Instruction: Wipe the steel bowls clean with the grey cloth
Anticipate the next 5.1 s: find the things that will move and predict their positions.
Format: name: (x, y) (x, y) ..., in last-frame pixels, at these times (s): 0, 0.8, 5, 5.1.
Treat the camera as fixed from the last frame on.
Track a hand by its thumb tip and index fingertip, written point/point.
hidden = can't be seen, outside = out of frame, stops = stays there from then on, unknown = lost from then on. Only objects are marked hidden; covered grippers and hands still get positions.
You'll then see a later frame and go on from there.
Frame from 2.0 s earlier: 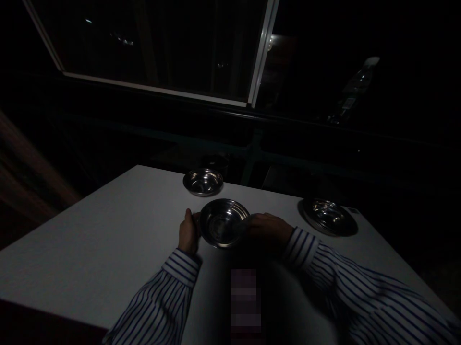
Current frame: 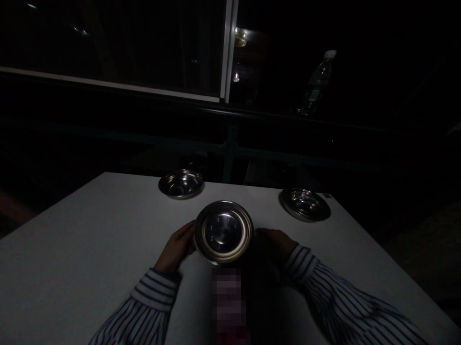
steel bowl: (223, 232) (229, 224) (272, 196) (272, 196)
steel bowl: (305, 204) (305, 204) (313, 199) (312, 197)
left hand: (199, 227)/(201, 221) (192, 217)/(194, 209) (296, 200)/(296, 200) (293, 197)/(293, 197)
right hand: (257, 238)/(251, 237) (262, 243)/(249, 230) (329, 198)/(327, 201) (327, 194)/(325, 197)

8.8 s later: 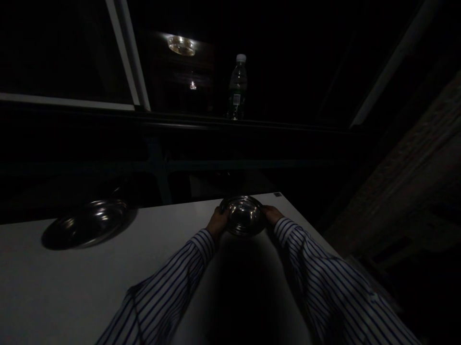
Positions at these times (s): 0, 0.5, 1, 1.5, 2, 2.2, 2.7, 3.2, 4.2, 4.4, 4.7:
right hand: (255, 206)/(254, 210) (261, 206)/(260, 210) (275, 223)/(274, 214) (253, 273)/(250, 255) (195, 327)/(195, 308) outside/(169, 343) (174, 329)/(169, 315) (85, 262)/(93, 264) (69, 251)/(80, 246) stops

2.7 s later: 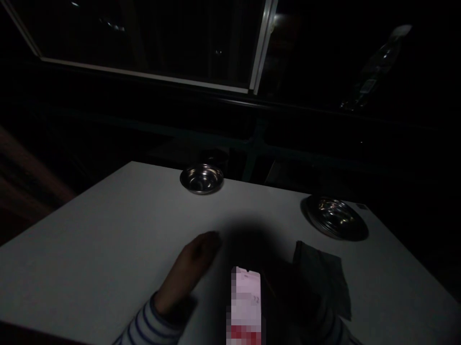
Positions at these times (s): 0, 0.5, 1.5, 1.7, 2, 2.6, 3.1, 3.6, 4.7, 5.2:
steel bowl: (202, 178) (202, 178) (199, 176) (199, 176) (198, 176) (198, 175) (197, 174) (202, 168) (263, 216) (277, 226)
left hand: (218, 243)/(219, 236) (184, 192)/(186, 193) (187, 191)/(187, 191) (188, 191)/(187, 191) (185, 188)/(189, 189) (185, 180)/(186, 182) (185, 179)/(184, 176) (184, 175)/(183, 169) (238, 213)/(235, 206) (246, 220)/(243, 215)
right hand: (266, 272)/(257, 261) (209, 201)/(209, 204) (194, 191)/(196, 190) (195, 191)/(197, 191) (195, 190)/(197, 191) (194, 189)/(196, 190) (202, 187)/(200, 187) (232, 178)/(230, 174) (289, 223)/(281, 225) (313, 239)/(304, 237)

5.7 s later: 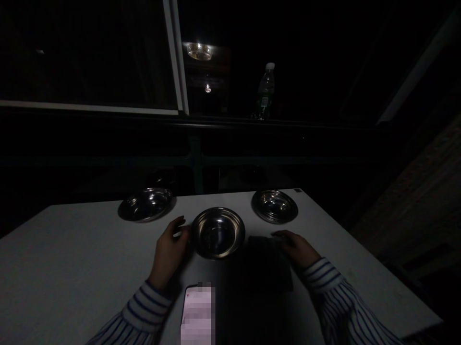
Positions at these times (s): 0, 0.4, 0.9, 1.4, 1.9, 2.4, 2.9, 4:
grey cloth: (267, 265) (265, 250) (218, 225) (220, 223) (221, 223) (221, 225) (219, 227) (252, 216)
left hand: (190, 227)/(186, 217) (241, 244)/(239, 215) (210, 208)/(207, 202) (208, 209)/(207, 207) (207, 213)/(206, 207) (214, 225)/(220, 221) (211, 209)/(213, 214) (196, 226)/(196, 230)
right hand: (278, 243)/(273, 235) (266, 226)/(260, 217) (235, 213)/(227, 209) (234, 212)/(230, 207) (238, 209)/(232, 200) (232, 211)/(226, 207) (219, 216)/(213, 216) (254, 219)/(250, 208)

